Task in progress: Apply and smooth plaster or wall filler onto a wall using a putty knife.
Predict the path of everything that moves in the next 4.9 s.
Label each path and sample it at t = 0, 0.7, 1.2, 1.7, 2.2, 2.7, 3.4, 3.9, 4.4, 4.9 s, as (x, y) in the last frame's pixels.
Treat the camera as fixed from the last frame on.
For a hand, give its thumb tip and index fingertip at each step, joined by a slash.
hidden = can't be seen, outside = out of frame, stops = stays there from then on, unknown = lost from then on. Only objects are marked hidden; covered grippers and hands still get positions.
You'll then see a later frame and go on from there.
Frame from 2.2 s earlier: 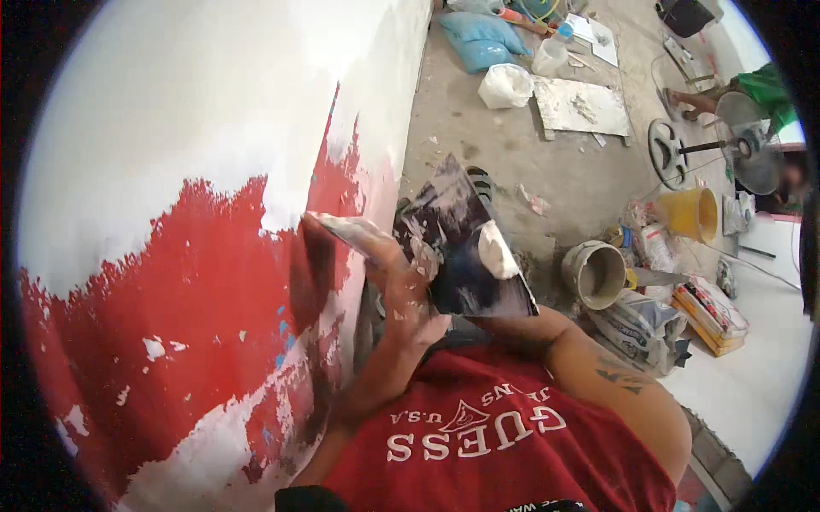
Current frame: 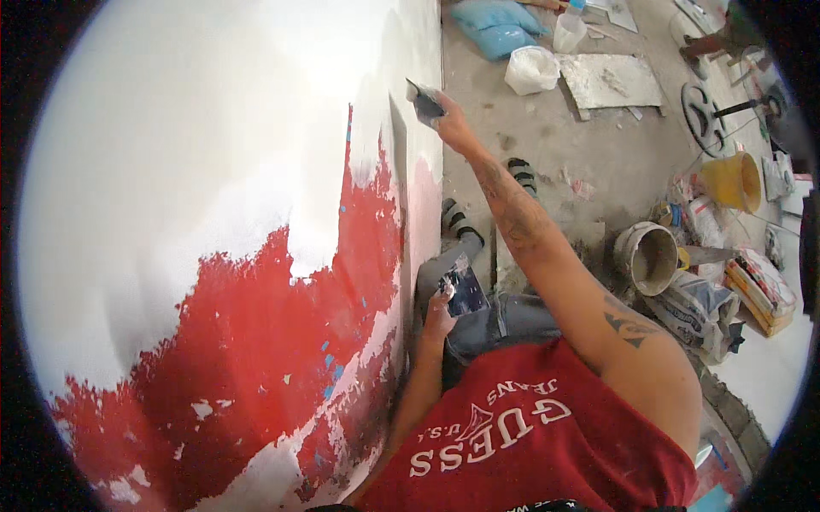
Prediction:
dark steel plaster scraper blade: (424, 102) (382, 170) (417, 99) (372, 159) (527, 198) (526, 221) (552, 138) (622, 137) (573, 237) (568, 243)
plaster-smeared blue steel scraper blade: (461, 288) (456, 288) (453, 285) (453, 288) (445, 261) (465, 211) (467, 203) (476, 215) (479, 212) (493, 212)
left hand: (462, 311)/(456, 284) (444, 289)/(449, 277) (450, 294)/(451, 277) (437, 285)/(444, 275) (451, 264)/(451, 249) (465, 218)/(442, 202) (460, 215)/(449, 196) (463, 220)/(459, 198) (464, 212)/(464, 189) (487, 205)/(483, 185)
right hand: (431, 116)/(424, 92) (383, 202)/(382, 160) (426, 121)/(421, 95) (378, 191)/(371, 149) (543, 229)/(546, 168) (539, 245)/(523, 201) (572, 159)/(558, 142) (641, 147)/(615, 112) (585, 226)/(577, 197) (586, 249)/(557, 209)

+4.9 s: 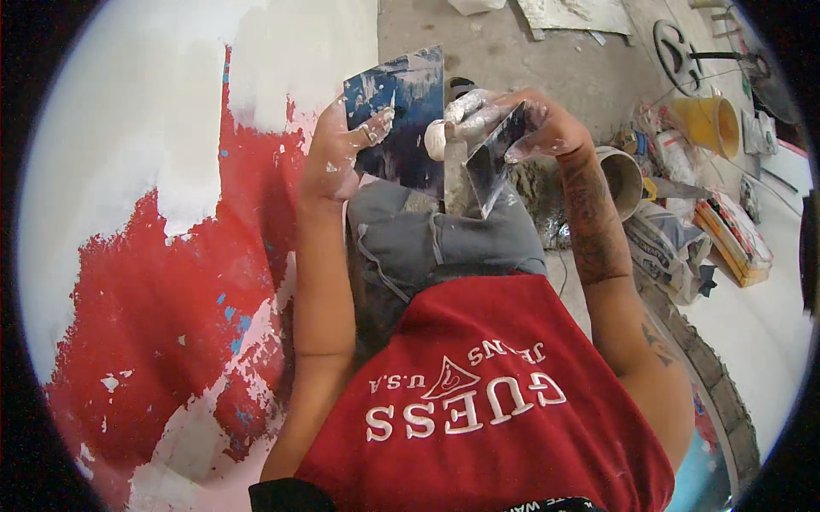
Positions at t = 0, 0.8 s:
dark steel plaster scraper blade: (496, 156) (549, 197)
plaster-smeared blue steel scraper blade: (398, 122) (400, 169)
left hand: (388, 114)/(387, 94) (387, 170)/(390, 153)
right hand: (520, 164)/(481, 116) (554, 190)/(525, 185)

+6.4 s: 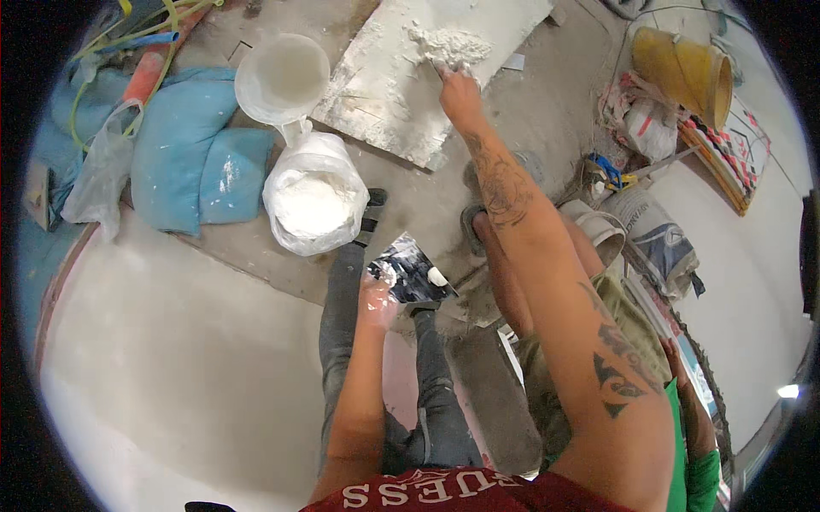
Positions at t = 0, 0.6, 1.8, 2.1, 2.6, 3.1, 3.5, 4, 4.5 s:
dark steel plaster scraper blade: (451, 70) (445, 83) (427, 81) (443, 87) (457, 75) (452, 82) (437, 84) (442, 99) (429, 87)
plaster-smeared blue steel scraper blade: (411, 271) (414, 273) (423, 283) (428, 283) (424, 284) (423, 282) stops
left hand: (391, 278)/(395, 266) (391, 271)/(395, 266) (411, 282)/(411, 278) stops
right hand: (448, 78)/(439, 63) (431, 91)/(424, 83) (406, 98)/(397, 89) (426, 113)/(419, 107) (462, 87)/(450, 77) (450, 94)/(450, 81) (426, 92)/(422, 74) (439, 105)/(423, 94) (430, 97)/(430, 84)

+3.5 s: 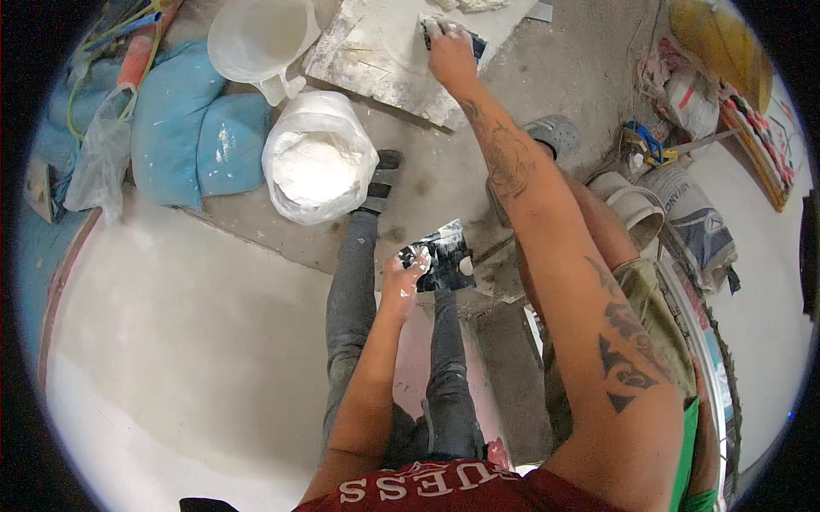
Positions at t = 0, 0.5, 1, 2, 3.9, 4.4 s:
dark steel plaster scraper blade: (454, 37) (460, 54) (445, 41) (442, 40) hidden hidden
plaster-smeared blue steel scraper blade: (437, 260) (436, 259) (433, 256) (433, 254) (620, 430) hidden
left hand: (426, 255)/(429, 257) (424, 255)/(427, 256) (425, 253)/(429, 255) (424, 249)/(429, 254) (562, 430)/(585, 442) unknown
right hand: (441, 45)/(436, 26) (457, 60)/(438, 49) (447, 51)/(446, 38) (439, 78)/(426, 77) unknown

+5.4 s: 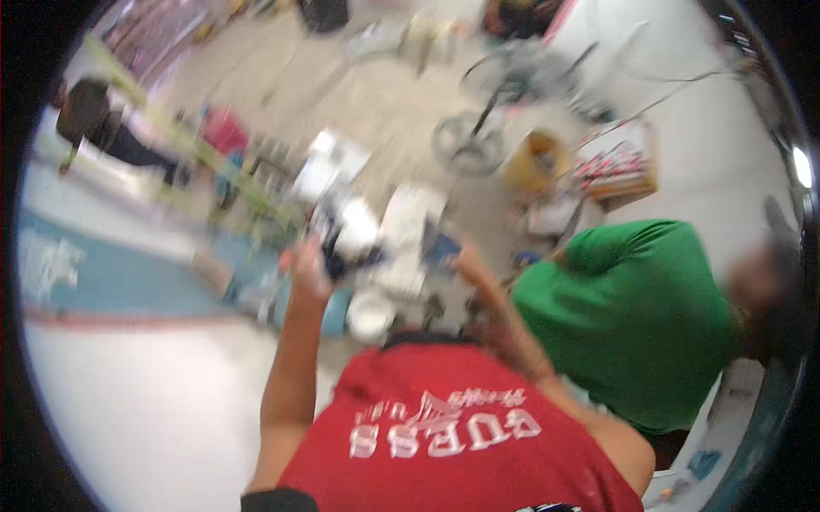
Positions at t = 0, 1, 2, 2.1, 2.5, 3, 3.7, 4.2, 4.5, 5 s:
dark steel plaster scraper blade: (439, 248) (378, 250) (365, 291) (385, 286) (390, 215) (374, 251) (364, 249) (355, 269) (382, 206) (375, 264)
plaster-smeared blue steel scraper blade: (346, 238) (351, 265) (346, 243) (338, 231) (329, 254) (328, 258) (333, 245) (342, 240) (330, 242) (322, 263)
left hand: (313, 228)/(333, 220) (347, 242)/(351, 248) (349, 221)/(338, 227) (334, 214)/(334, 222) (310, 255)/(316, 253) (304, 251)/(316, 251) (312, 237)/(324, 236) (326, 231)/(333, 239) (301, 232)/(308, 232) (304, 256)/(312, 253)
right hand: (443, 265)/(442, 231) (399, 252)/(374, 241) (374, 298)/(361, 276) (393, 288)/(383, 263) (396, 241)/(391, 197) (387, 263)/(358, 239) (394, 257)/(358, 245) (380, 271)/(346, 268) (391, 227)/(368, 198) (393, 274)/(359, 256)

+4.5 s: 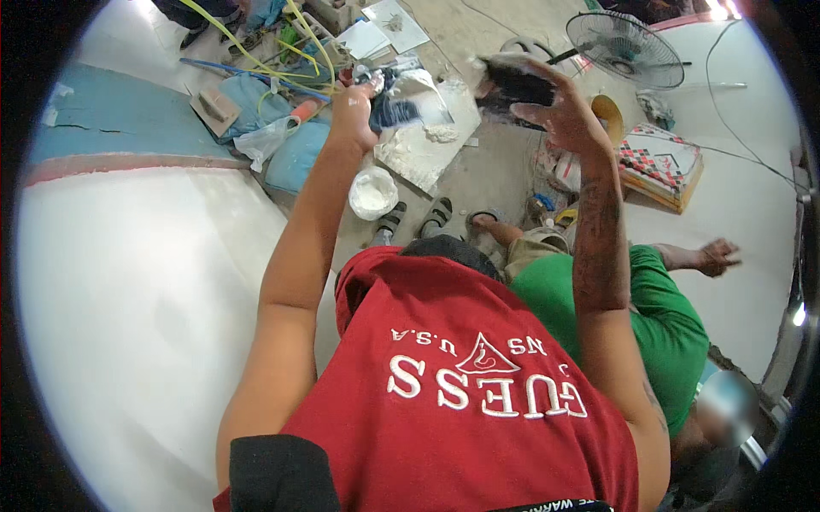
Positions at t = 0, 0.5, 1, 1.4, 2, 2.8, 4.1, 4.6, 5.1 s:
dark steel plaster scraper blade: (512, 90) (462, 145) (467, 120) (444, 144) (431, 161) (555, 105) (516, 140) (456, 138) (517, 111)
plaster-smeared blue steel scraper blade: (407, 100) (402, 118) (414, 131) (402, 138) (384, 131) (449, 113) (432, 108) (421, 112) (391, 99)
left hand: (377, 76)/(385, 79) (383, 101)/(394, 102) (405, 97)/(410, 108) (414, 106)/(412, 111) (396, 104)/(395, 109) (437, 126)/(423, 102) (414, 90)/(416, 93) (418, 100)/(417, 105) (377, 94)/(382, 94)
right hand: (513, 116)/(499, 74) (474, 164)/(452, 128) (492, 134)/(469, 98) (451, 154)/(435, 128) (428, 169)/(419, 140) (551, 136)/(572, 87) (546, 170)/(517, 128) (483, 154)/(450, 134) (519, 144)/(503, 91)

